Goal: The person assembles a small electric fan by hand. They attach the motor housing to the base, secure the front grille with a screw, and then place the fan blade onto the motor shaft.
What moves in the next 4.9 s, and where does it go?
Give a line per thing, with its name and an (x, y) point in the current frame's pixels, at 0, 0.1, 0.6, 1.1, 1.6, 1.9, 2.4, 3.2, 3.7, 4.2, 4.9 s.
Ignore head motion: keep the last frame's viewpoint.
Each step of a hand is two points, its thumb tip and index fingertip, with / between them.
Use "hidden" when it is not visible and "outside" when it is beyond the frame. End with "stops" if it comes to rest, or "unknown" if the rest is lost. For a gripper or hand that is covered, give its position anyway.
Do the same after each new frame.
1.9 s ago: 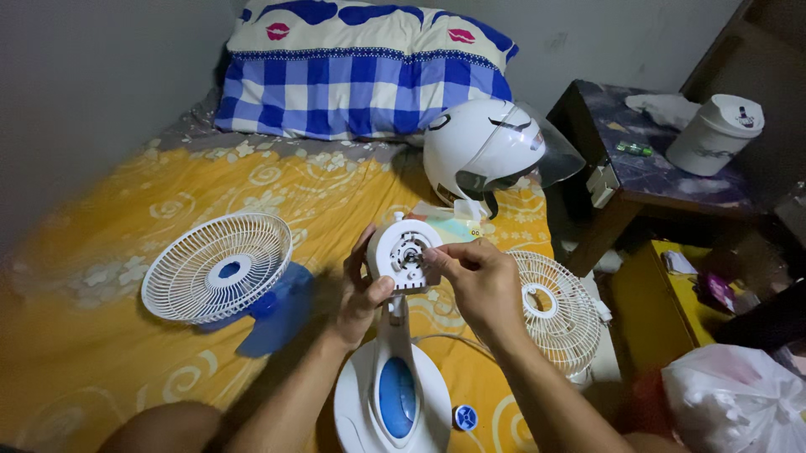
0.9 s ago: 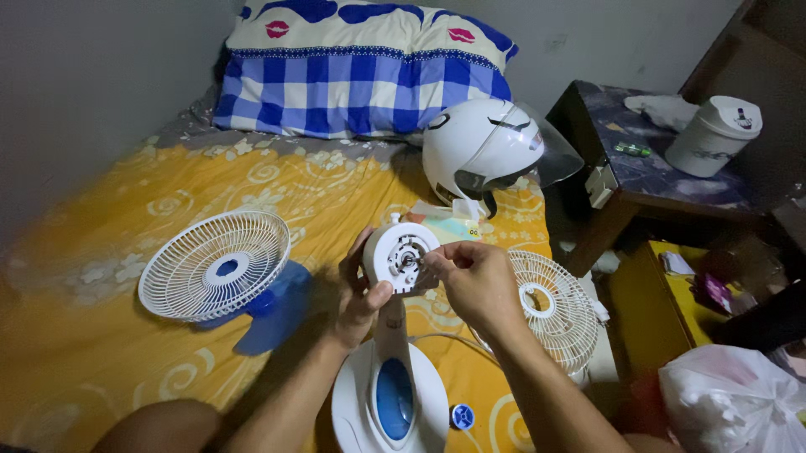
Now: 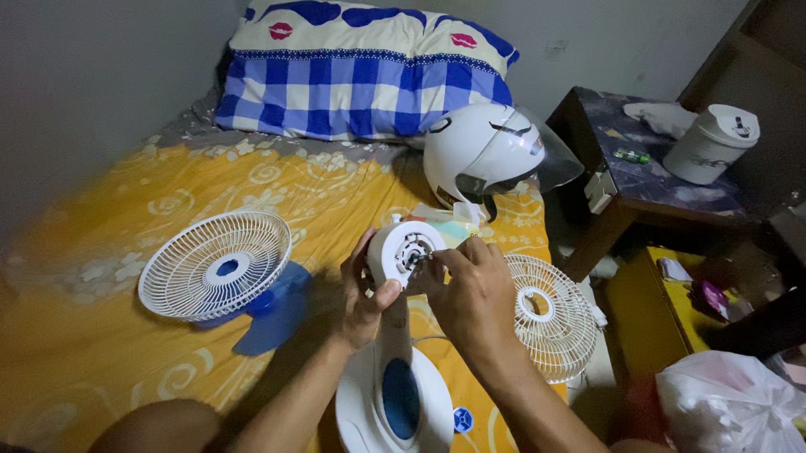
small metal screw: hidden hidden hidden hidden hidden hidden hidden hidden (423, 265) (443, 257) (425, 261)
left hand: (394, 289)/(374, 232) (394, 289)/(372, 231) (394, 282)/(371, 229) (394, 281)/(376, 224) (396, 292)/(390, 220) (400, 292)/(394, 222) (402, 294)/(393, 223) (396, 294)/(387, 226) (394, 299)/(389, 228) (386, 298)/(378, 227) (388, 299)/(379, 227)
right hand: (432, 272)/(434, 259) (426, 274)/(436, 260) (430, 261)/(438, 257) (427, 259)/(435, 254) (423, 264)/(433, 259) (426, 264)/(436, 264) (425, 268)/(438, 269) (438, 267)/(439, 259) (435, 263)/(430, 265) (461, 256)/(456, 254) (438, 264)/(433, 264)

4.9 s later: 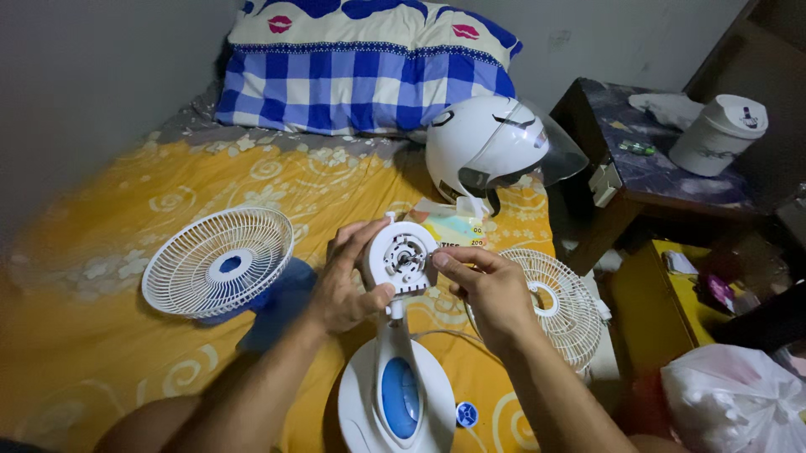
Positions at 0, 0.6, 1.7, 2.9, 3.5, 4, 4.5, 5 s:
right hand: (441, 259)/(436, 259) (426, 261)/(433, 249) (427, 262)/(434, 258) (424, 256)/(431, 245) stops

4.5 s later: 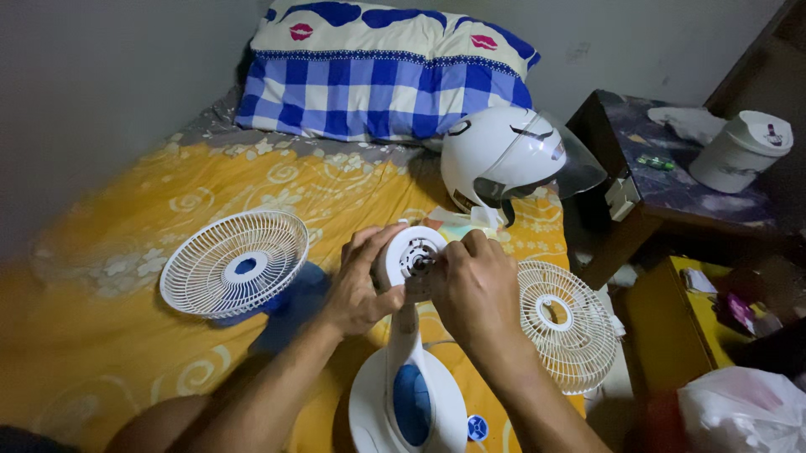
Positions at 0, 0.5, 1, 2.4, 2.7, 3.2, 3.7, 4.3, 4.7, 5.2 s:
white fan body with motor and base: (405, 341) (407, 342) (407, 344) (407, 336) (406, 334) (402, 333) (405, 332) (405, 336) (402, 329) (385, 311)
white rear grille with open center: (554, 318) (554, 318) (554, 318) (560, 278) (507, 178) (483, 204) stops
left hand: (402, 295)/(396, 227) (407, 298)/(398, 228) (404, 296)/(397, 227) (401, 294)/(395, 225) (400, 291)/(395, 223) (391, 294)/(390, 225) (394, 288)/(389, 221) (393, 275)/(387, 216) (384, 256)/(372, 200) (370, 243)/(358, 191)
right hand: (439, 266)/(447, 260) (440, 265)/(447, 259) (433, 271)/(442, 259) (529, 307)/(564, 244) (482, 230)/(522, 160) (471, 253)/(465, 240) (470, 317)/(464, 308) (457, 380)/(473, 405) (450, 370)/(468, 392) (445, 364)/(452, 379)

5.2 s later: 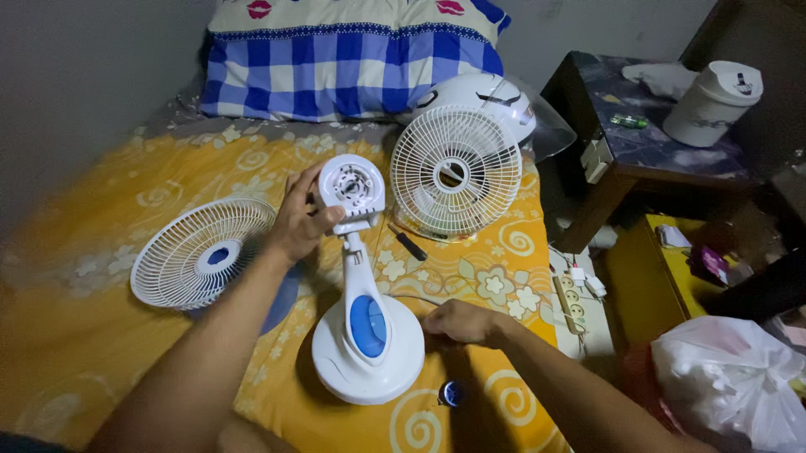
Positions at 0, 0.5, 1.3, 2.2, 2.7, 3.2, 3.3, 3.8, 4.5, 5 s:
white fan body with motor and base: (361, 279) (363, 285) (367, 285) (364, 292) (364, 292) (366, 294) (365, 296) (359, 294) (356, 296) (350, 290)
small metal screw: hidden (441, 304) (451, 290) (422, 243) (428, 237) (403, 235) hidden hidden hidden hidden
left hand: (340, 213)/(326, 162) (351, 226)/(342, 170) (354, 227)/(342, 171) (358, 243)/(350, 177) (356, 242)/(349, 178) (360, 244)/(351, 179) (365, 246)/(354, 178) (354, 244)/(346, 179) (361, 246)/(350, 181) (364, 234)/(348, 175)
right hand: (427, 328)/(435, 342) (454, 304)/(444, 308) (463, 287)/(458, 259) (433, 245)/(436, 234) (433, 246)/(439, 231) (414, 246)/(417, 235) (406, 234)/(410, 224) (435, 155)/(432, 158) (364, 229)/(356, 216) (355, 205)/(373, 204)

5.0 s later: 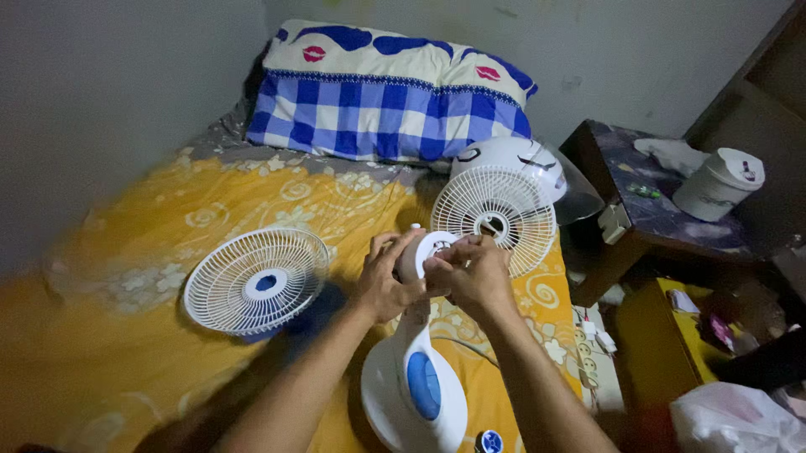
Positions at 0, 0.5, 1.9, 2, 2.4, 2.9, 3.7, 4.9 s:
right hand: (428, 262)/(441, 261) (434, 264)/(444, 257) (434, 260)/(437, 253) (433, 262)/(438, 253) (433, 264)/(434, 254) (431, 263)/(434, 254) (455, 261)/(450, 247) (458, 235)/(460, 228)

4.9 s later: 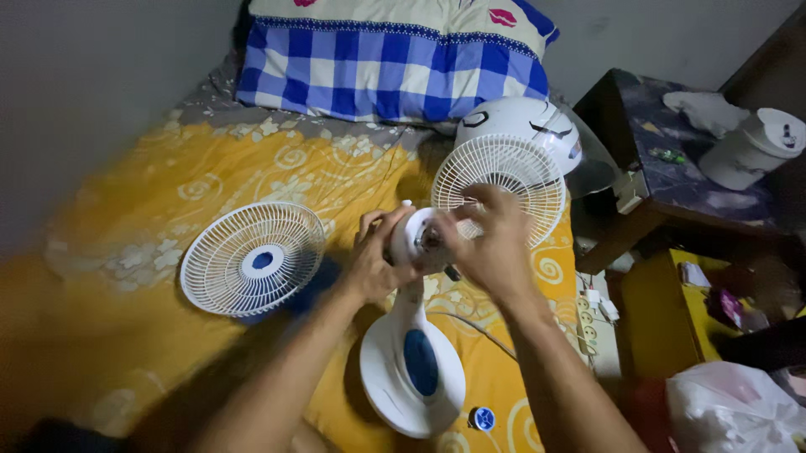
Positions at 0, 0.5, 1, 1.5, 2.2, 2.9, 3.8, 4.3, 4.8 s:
white fan body with motor and base: (411, 318) (410, 309) (412, 316) (412, 319) (412, 322) (418, 321) (421, 331) stops
black-handled screwdriver: (451, 272) (471, 260) (490, 247) (487, 250) (480, 248) (492, 250) (502, 281) stops
left hand: (420, 275)/(407, 210) (413, 267)/(404, 207) (418, 272)/(413, 209) (422, 276)/(416, 210) (422, 276)/(417, 212) (433, 288)/(419, 218) (438, 315)/(430, 237) (440, 319)/(432, 240) (441, 316)/(436, 241)
right hand: (453, 222)/(456, 214) (434, 276)/(430, 255) (506, 266)/(506, 253) (504, 270)/(496, 242) (504, 262)/(478, 236) (501, 264)/(506, 247) (518, 275)/(529, 311) (507, 291)/(523, 304) (510, 300)/(525, 294)

